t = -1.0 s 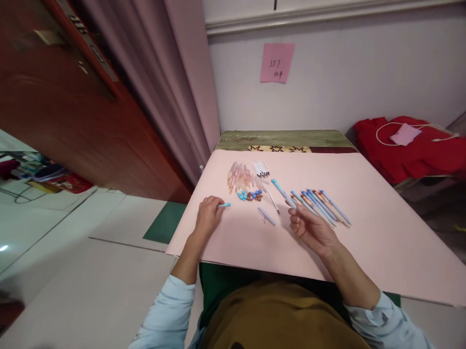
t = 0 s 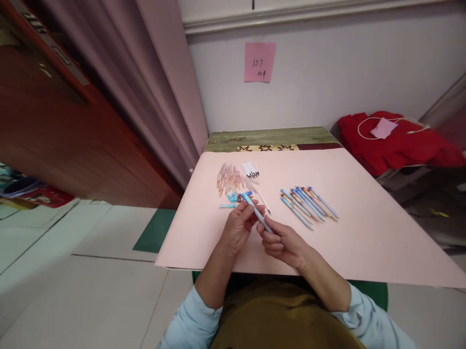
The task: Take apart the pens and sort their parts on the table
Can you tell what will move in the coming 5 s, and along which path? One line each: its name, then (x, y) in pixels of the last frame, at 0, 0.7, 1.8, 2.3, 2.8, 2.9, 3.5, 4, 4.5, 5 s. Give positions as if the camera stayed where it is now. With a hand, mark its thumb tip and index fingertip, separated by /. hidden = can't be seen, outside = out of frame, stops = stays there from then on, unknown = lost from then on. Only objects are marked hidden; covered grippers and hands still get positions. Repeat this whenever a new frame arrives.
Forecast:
light blue pen (barrel): (258, 214) (260, 205) (256, 212) (258, 210) (270, 213) (272, 215) (284, 211) (270, 207) (265, 206) (260, 205)
turquoise pen cap: hidden hidden hidden hidden (231, 200) (232, 204) (242, 212) stops
white ink refill: (264, 203) (264, 203) (264, 203) (264, 203) (264, 203) (264, 203) (264, 203) (263, 197) (280, 198) (280, 198)
left hand: (254, 206)/(256, 202) (259, 199)/(258, 199) (253, 203)/(256, 203) (248, 198)/(248, 198) (242, 202)/(239, 203) (243, 210)/(240, 211) (248, 219)/(242, 214) (246, 218)/(242, 216) (248, 209)/(246, 206) (250, 217)/(251, 209)
right hand: (266, 216)/(260, 231) (260, 216)/(261, 229) (264, 208)/(258, 227) (257, 212)/(264, 216) (266, 211)/(271, 213) (267, 214)/(272, 215) (280, 211)/(286, 214) (264, 204)/(266, 205) (249, 197)/(249, 202) (249, 204)/(250, 203)

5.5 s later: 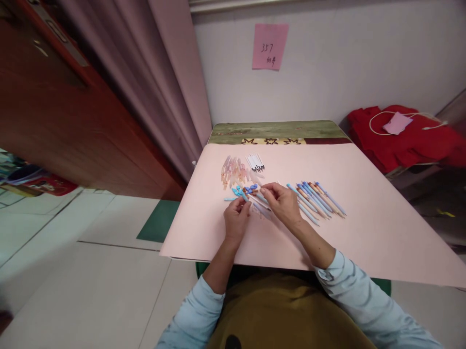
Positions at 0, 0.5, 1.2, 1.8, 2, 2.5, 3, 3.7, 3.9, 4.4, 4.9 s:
light blue pen (barrel): (306, 211) (306, 211) (301, 200) (270, 211) (272, 209) (275, 206) (268, 210) (263, 209) (270, 209) (268, 207) (264, 205)
turquoise pen cap: (243, 196) (228, 197) (232, 204) (215, 218) (215, 218) (230, 217) (230, 209) (228, 201) stops
left hand: (250, 203)/(250, 201) (237, 204)/(233, 209) (234, 209)/(227, 224) (270, 203)/(271, 198) (241, 200)/(238, 195) (226, 209)/(230, 206) (229, 211)/(232, 210) (262, 207)/(265, 206) (266, 206)/(270, 206) (264, 201)/(267, 205) (258, 198)/(260, 199)
right hand: (261, 191)/(260, 191) (249, 210)/(246, 207) (306, 209)/(310, 209) (270, 211)/(267, 215) (273, 209)/(273, 214) (278, 208)/(278, 211) (271, 209)/(272, 214) (266, 213)/(263, 216) (272, 212)/(267, 224) (270, 211)/(271, 225) (265, 212)/(267, 216)

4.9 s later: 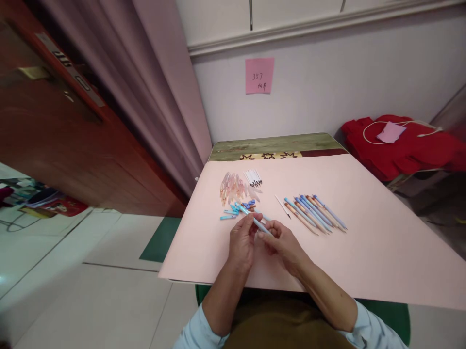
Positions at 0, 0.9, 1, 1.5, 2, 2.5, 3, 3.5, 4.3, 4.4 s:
light blue pen (barrel): (258, 224) (271, 223) (275, 225) (273, 220) (288, 225) (262, 216) (243, 223) (239, 219) hidden hidden
peach pen (barrel): (301, 218) (301, 218) (301, 218) (301, 218) (301, 218) (301, 218) (301, 218) (301, 218) (272, 215) (266, 225)
turquoise pen cap: hidden (235, 208) (233, 210) (235, 212) (231, 212) (229, 225) (227, 223) stops
left hand: (254, 215)/(256, 216) (240, 211)/(241, 214) (242, 213)/(241, 218) (243, 217)/(244, 221) (236, 219)/(234, 221) (223, 228)/(227, 226) (219, 227)/(219, 222) (226, 223)/(226, 220) (266, 213)/(268, 211) (266, 214)/(270, 212)
right hand: (260, 230)/(264, 233) (270, 224)/(274, 232) (271, 224)/(275, 229) (275, 221)/(277, 221) (287, 225)/(288, 225) (264, 217)/(263, 216) (248, 222)/(246, 221) (307, 210)/(308, 213) (273, 220)/(275, 227) (268, 223)/(266, 231)

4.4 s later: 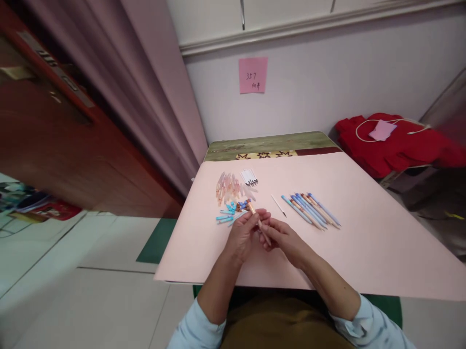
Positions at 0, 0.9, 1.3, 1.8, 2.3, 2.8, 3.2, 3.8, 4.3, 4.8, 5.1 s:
peach pen (barrel): (260, 225) (251, 228) (250, 226) (249, 221) (245, 219) (267, 216) (275, 213) (275, 221) (232, 234) (234, 226) (234, 226)
orange pen cap: hidden hidden hidden hidden hidden (233, 210) (232, 211) (235, 210) (214, 228) (221, 232) (229, 231)
white ink refill: hidden hidden hidden hidden hidden (251, 216) (254, 214) (259, 223) stops
left hand: (260, 213)/(265, 212) (248, 220)/(248, 219) (247, 219)/(246, 221) (244, 212)/(245, 214) (239, 211)/(239, 213) (241, 214)/(239, 214) (240, 215)/(239, 215) (244, 214)/(242, 215) (213, 231)/(215, 228) (228, 231)/(229, 226) (231, 233)/(233, 231)
right hand: (261, 223)/(260, 231) (248, 233)/(250, 236) (250, 230)/(256, 235) (259, 214)/(254, 236) (253, 220)/(255, 228) (265, 216)/(263, 215) (275, 215)/(275, 213) (272, 221)/(271, 220) (238, 231)/(237, 232) (290, 208)/(291, 209) (307, 212)/(309, 216)

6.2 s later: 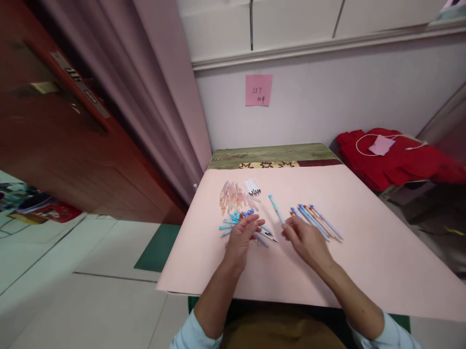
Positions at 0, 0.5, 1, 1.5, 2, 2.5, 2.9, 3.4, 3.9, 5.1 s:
light blue pen (barrel): (279, 213) (247, 199) (247, 188) (251, 196) (251, 199) (269, 212) (277, 217) (248, 218) (250, 212) hidden
turquoise pen cap: hidden hidden hidden hidden hidden (233, 210) (232, 209) (231, 221) (224, 215) hidden
left hand: (257, 221)/(258, 218) (252, 209)/(255, 207) (251, 204)/(250, 204) (249, 207)/(248, 207) (245, 205)/(244, 207) (242, 213)/(240, 215) (241, 212)/(239, 212) (234, 225)/(232, 222) (233, 218)/(230, 218) (219, 229)/(219, 227)
right hand: (283, 226)/(284, 232) (260, 219)/(258, 232) (257, 211)/(256, 224) (254, 215)/(258, 224) (256, 218)/(261, 225) (274, 230)/(275, 236) (287, 237)/(286, 241) (253, 233)/(254, 233) (259, 227)/(260, 228) (306, 231)/(310, 233)

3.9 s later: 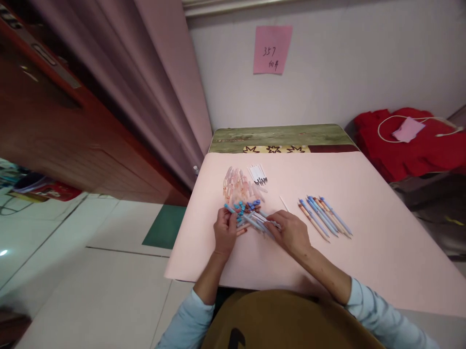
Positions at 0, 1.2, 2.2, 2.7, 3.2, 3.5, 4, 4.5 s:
peach pen (barrel): (315, 224) (309, 213) (264, 214) (264, 214) (263, 215) (266, 219) (274, 223) (292, 233)
orange pen cap: hidden hidden hidden hidden hidden hidden (236, 203) (242, 214)
white ink refill: hidden hidden hidden hidden hidden hidden (259, 216) (267, 230)
left hand: (239, 213)/(236, 211) (225, 223)/(224, 221) (261, 206)/(262, 201) (259, 204)/(257, 203) (260, 205)/(256, 204) (259, 205)/(256, 205) (248, 206)/(243, 207) (241, 216)/(242, 214)
right hand: (267, 222)/(267, 221) (314, 225)/(318, 227) (269, 217)/(270, 231) (271, 209)/(265, 231) (265, 216)/(267, 225) (268, 211)/(264, 229) (270, 222)/(274, 225) (289, 231)/(295, 237)

